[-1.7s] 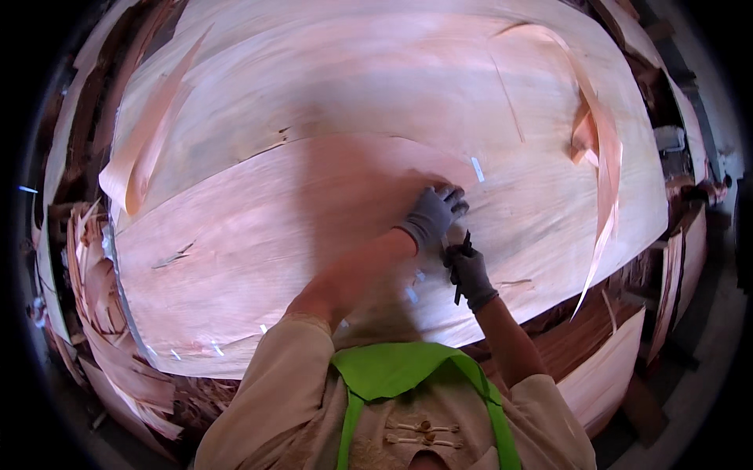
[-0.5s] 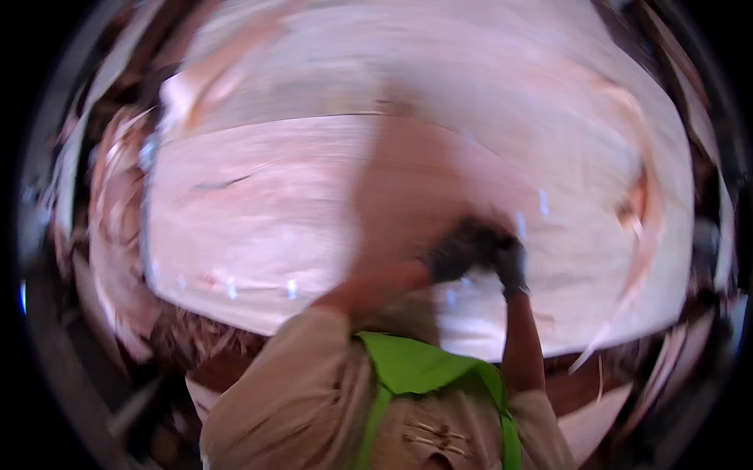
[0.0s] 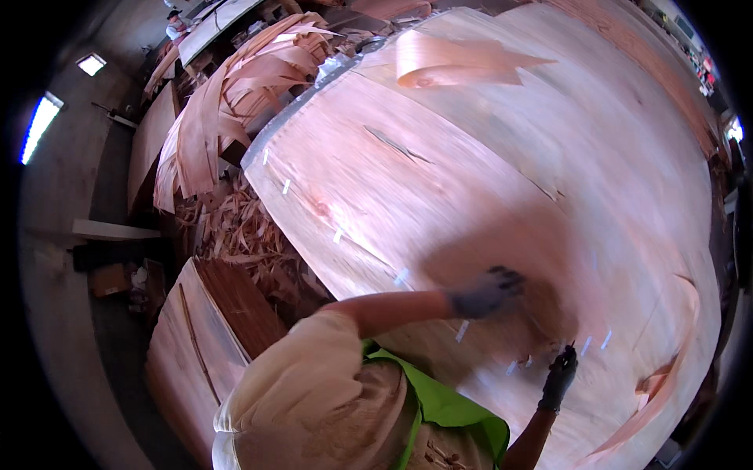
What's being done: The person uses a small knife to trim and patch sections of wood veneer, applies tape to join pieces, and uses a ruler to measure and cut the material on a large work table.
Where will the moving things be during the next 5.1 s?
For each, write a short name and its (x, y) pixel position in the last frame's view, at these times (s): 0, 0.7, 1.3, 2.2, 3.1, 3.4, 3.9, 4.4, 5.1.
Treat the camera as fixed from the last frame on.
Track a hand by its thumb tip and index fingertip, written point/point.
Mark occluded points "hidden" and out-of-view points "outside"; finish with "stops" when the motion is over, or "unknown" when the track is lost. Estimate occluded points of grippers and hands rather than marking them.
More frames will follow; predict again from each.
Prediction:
small black knife: (569, 352) (360, 147) (322, 107) (434, 180) (434, 169) (464, 171) (499, 166) (535, 180) (531, 188)
left hand: (506, 301)/(520, 290) (317, 125)/(321, 113) (317, 121)/(315, 105) (314, 117)/(313, 103) (426, 174)/(433, 145) (432, 177)/(440, 152) (485, 167)/(484, 140) (489, 169)/(497, 148) (490, 171)/(500, 151)
right hand: (559, 357)/(566, 346) (359, 154)/(363, 151) (324, 111)/(328, 115) (436, 184)/(445, 186) (453, 174)/(454, 170) (483, 172)/(484, 173) (512, 165)/(512, 165) (544, 184)/(549, 186) (533, 194)/(538, 199)

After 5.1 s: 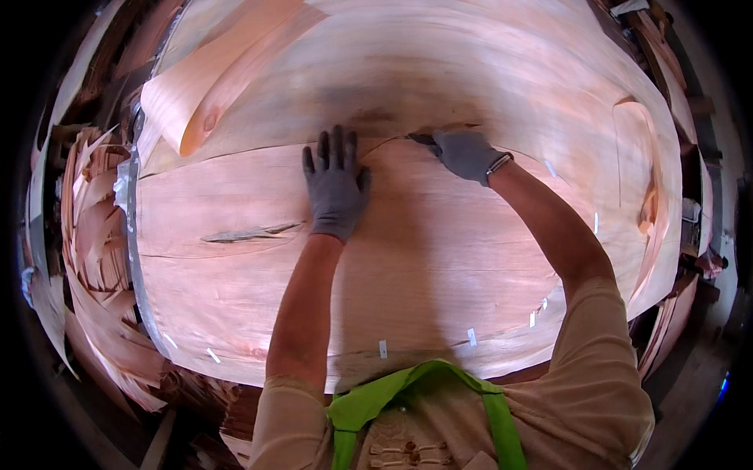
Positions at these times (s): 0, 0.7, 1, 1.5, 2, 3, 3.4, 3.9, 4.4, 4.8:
small black knife: (422, 139) (505, 151) (562, 179) (479, 199) (474, 197) (480, 184) (522, 394) (635, 300) (695, 258) hidden
pink veneer offcut strip: hidden hidden hidden hidden (272, 161) (135, 358) (393, 313) (564, 210) (613, 224) (613, 224)
left hand: (364, 167)/(358, 134) (368, 171)/(376, 139) (370, 170)/(380, 139) (367, 168)/(369, 134) (290, 154)/(287, 148) outside (468, 427)/(492, 413) (481, 392)/(502, 377) (359, 377)/(357, 363) (202, 375)/(167, 362)
right hand: (431, 147)/(439, 144) (516, 156)/(516, 151) (566, 180)/(563, 172) (484, 201)/(488, 196) (484, 198)/(489, 195) (493, 191)/(493, 183) (513, 399)/(511, 378) (635, 294)/(631, 287) (693, 257)/(694, 249) unknown

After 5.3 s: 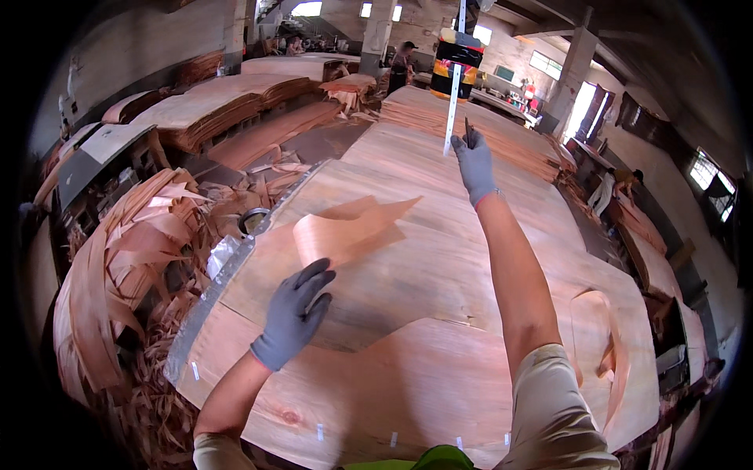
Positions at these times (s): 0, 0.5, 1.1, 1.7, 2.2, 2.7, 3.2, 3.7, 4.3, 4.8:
small black knife: (468, 133) (464, 135) (412, 333) (464, 353) (490, 357) (473, 347) (458, 362) (416, 374) (394, 363) (319, 378)
white perforated tape strip: (451, 121) (431, 175) (402, 323) (459, 326) (480, 339) (462, 339) (445, 358) (395, 368) (376, 361) (297, 366)
left hand: (322, 297)/(329, 275) (376, 181)/(377, 168) (405, 266)/(412, 271) (438, 287)/(442, 278) (441, 334)/(447, 323) (441, 330)/(457, 322) (452, 332)/(457, 329) (357, 382)/(359, 377) (366, 356)/(369, 348) (272, 347)/(277, 341)
right hand: (451, 137)/(467, 132) (437, 141)/(430, 147) (395, 337)/(393, 327) (453, 351)/(452, 354) (477, 353)/(472, 357) (466, 341)/(460, 347) (447, 361)/(448, 366) (403, 374)/(402, 378) (379, 365)/(379, 371) (306, 375)/(307, 380)

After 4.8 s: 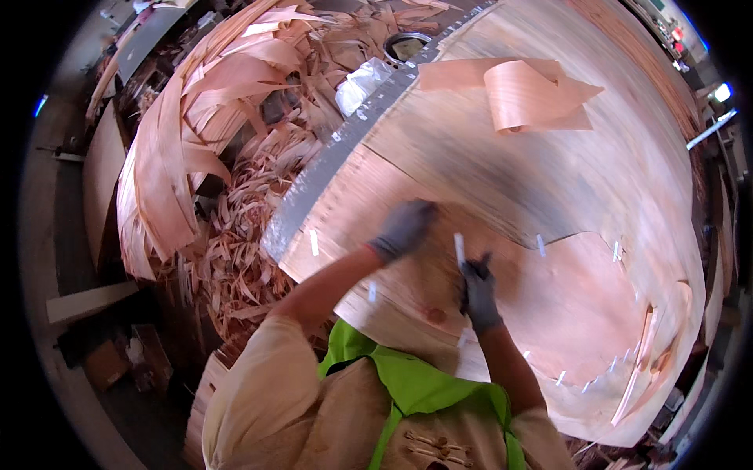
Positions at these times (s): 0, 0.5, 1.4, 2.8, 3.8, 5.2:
small black knife: (480, 270) (398, 171) (505, 240) (629, 260) (625, 267) (631, 282)
white perforated tape strip: (460, 250) (383, 175) hidden (620, 255) (616, 258) (623, 271)
left hand: (429, 215)/(436, 207) (369, 173)/(385, 160) (469, 235)/(487, 230) (608, 254)/(610, 246) (610, 251)/(616, 243) (618, 253)/(623, 242)
right hand: (465, 262)/(463, 268) (388, 171)/(388, 183) (495, 230)/(493, 225) (625, 258)/(622, 258) (621, 259)/(618, 262) (627, 275)/(625, 276)

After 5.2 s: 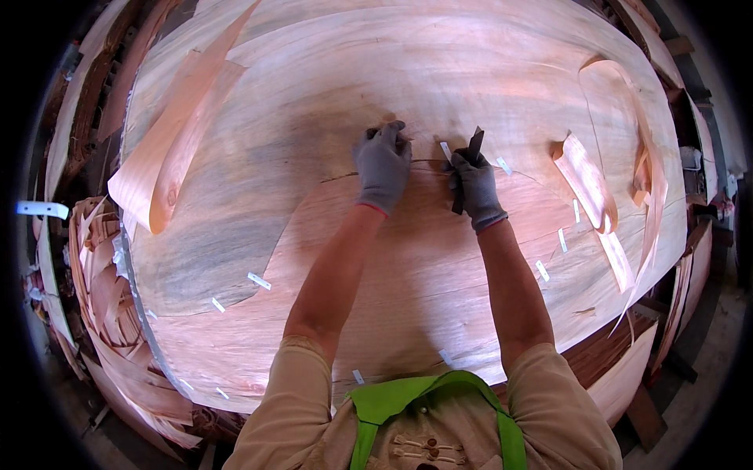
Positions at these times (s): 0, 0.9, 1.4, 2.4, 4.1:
small black knife: (472, 155) (431, 141) (433, 140) (528, 333) (430, 156)
white perforated tape strip: (447, 152) (406, 146) (409, 152) stops
left hand: (406, 145)/(400, 125) (388, 162)/(389, 148) (395, 157)/(404, 142) (378, 155)/(381, 139) (409, 186)/(415, 177)
right hand: (455, 153)/(455, 154) (414, 144)/(415, 145) (410, 150)/(412, 149) (521, 333)/(517, 335) (446, 157)/(442, 154)

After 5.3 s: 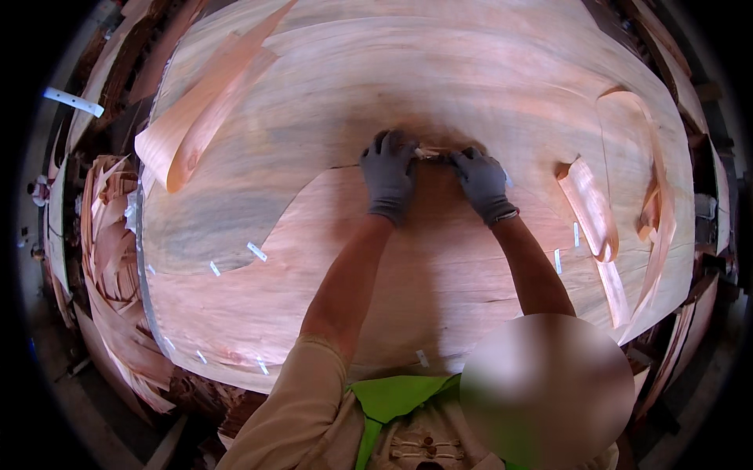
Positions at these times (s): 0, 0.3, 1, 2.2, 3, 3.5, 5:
small black knife: (441, 157) (463, 168) (460, 159) (563, 345) (570, 342) (594, 356) hidden
pink veneer offcut strip: (598, 233) (598, 233) (598, 233) (598, 233) (598, 233) (598, 233) (544, 316)
large pale veneer sheet: (412, 182) (412, 182) (412, 182) (412, 182) (503, 209) (537, 237) (580, 300)
long thin curled veneer strip: (661, 202) (661, 202) (661, 202) (661, 202) (661, 202) (661, 202) (630, 260)
left hand: (412, 158)/(411, 140) (412, 157)/(412, 148) (413, 167)/(415, 157) (361, 356)/(356, 342) (353, 384)/(362, 385) (361, 373)/(363, 384) (563, 346)/(567, 336)
right hand: (458, 166)/(453, 153) (452, 182)/(444, 182) (446, 166)/(441, 162) (566, 339)/(565, 335) (578, 336)/(572, 339) (591, 346)/(586, 350) (638, 311)/(650, 308)

